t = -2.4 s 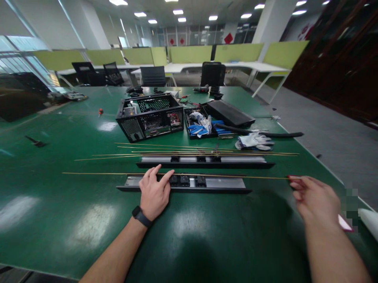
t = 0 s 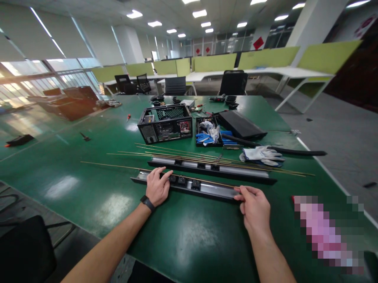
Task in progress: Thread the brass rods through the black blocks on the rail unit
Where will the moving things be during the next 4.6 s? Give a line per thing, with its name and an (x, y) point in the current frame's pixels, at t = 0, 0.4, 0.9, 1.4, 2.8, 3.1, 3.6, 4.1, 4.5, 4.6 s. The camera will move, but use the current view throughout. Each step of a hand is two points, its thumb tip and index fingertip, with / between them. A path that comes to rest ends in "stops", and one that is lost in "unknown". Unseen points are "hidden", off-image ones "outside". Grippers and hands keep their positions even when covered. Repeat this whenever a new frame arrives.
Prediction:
left hand: (167, 179)/(172, 172) (167, 180)/(172, 171) (167, 179)/(172, 171) (167, 179)/(172, 171) (167, 185)/(173, 176) (162, 185)/(170, 175) (162, 185)/(170, 176) (175, 187)/(174, 178) stops
right hand: (239, 183)/(245, 187) (237, 184)/(244, 187) (235, 183)/(242, 186) (236, 183)/(243, 186) (242, 193)/(249, 195) (243, 193)/(250, 195) (246, 194)/(252, 196) stops

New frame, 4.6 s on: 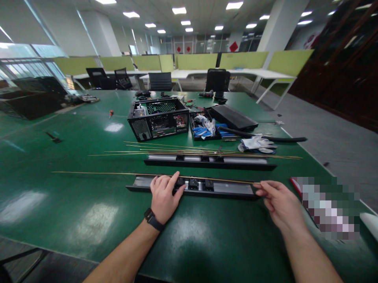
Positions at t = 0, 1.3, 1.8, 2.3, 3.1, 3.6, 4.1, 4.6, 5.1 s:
long thin brass rod: (156, 175) (177, 176) (204, 179) (180, 177) (149, 175) (152, 175) (151, 175) (152, 174) (163, 176)
left hand: (182, 185)/(179, 173) (183, 184)/(182, 171) (183, 184)/(182, 171) (183, 184)/(182, 171) (182, 184)/(181, 171) (187, 184)/(184, 171) (187, 184)/(187, 171) (187, 180)/(188, 174) (189, 180)/(187, 170)
right hand: (259, 181)/(263, 182) (285, 181)/(291, 182) (329, 191)/(337, 192) (291, 183)/(296, 183) (250, 179)/(255, 180) (256, 179)/(262, 181) (256, 179)/(261, 181) (257, 179)/(261, 181) (270, 179)/(274, 181)

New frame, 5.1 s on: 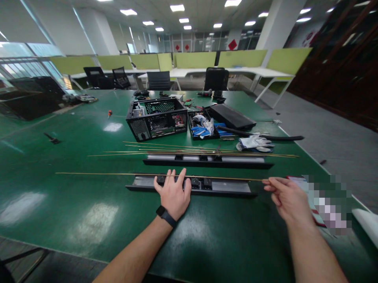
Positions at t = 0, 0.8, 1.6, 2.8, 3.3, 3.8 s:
long thin brass rod: (162, 175) (190, 177) (149, 175) hidden hidden (209, 178)
right hand: (266, 178)/(271, 179) (307, 183)/(314, 183) (251, 179)/(257, 181) unknown

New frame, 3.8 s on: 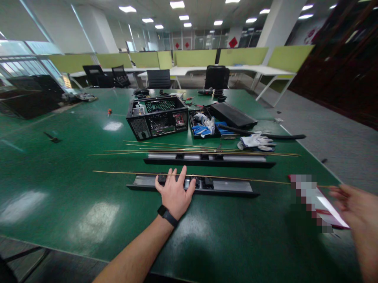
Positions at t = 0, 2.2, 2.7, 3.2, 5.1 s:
long thin brass rod: (210, 177) hidden hidden (165, 175) hidden

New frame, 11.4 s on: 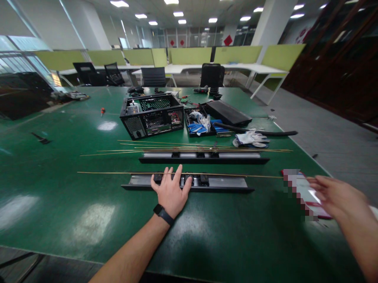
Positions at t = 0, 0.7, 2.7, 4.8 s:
long thin brass rod: (195, 174) (131, 174) (190, 174) (196, 173)
right hand: (312, 179)/(316, 178) (231, 171)/(236, 173) (299, 176)/(303, 176) (318, 182)/(323, 179)

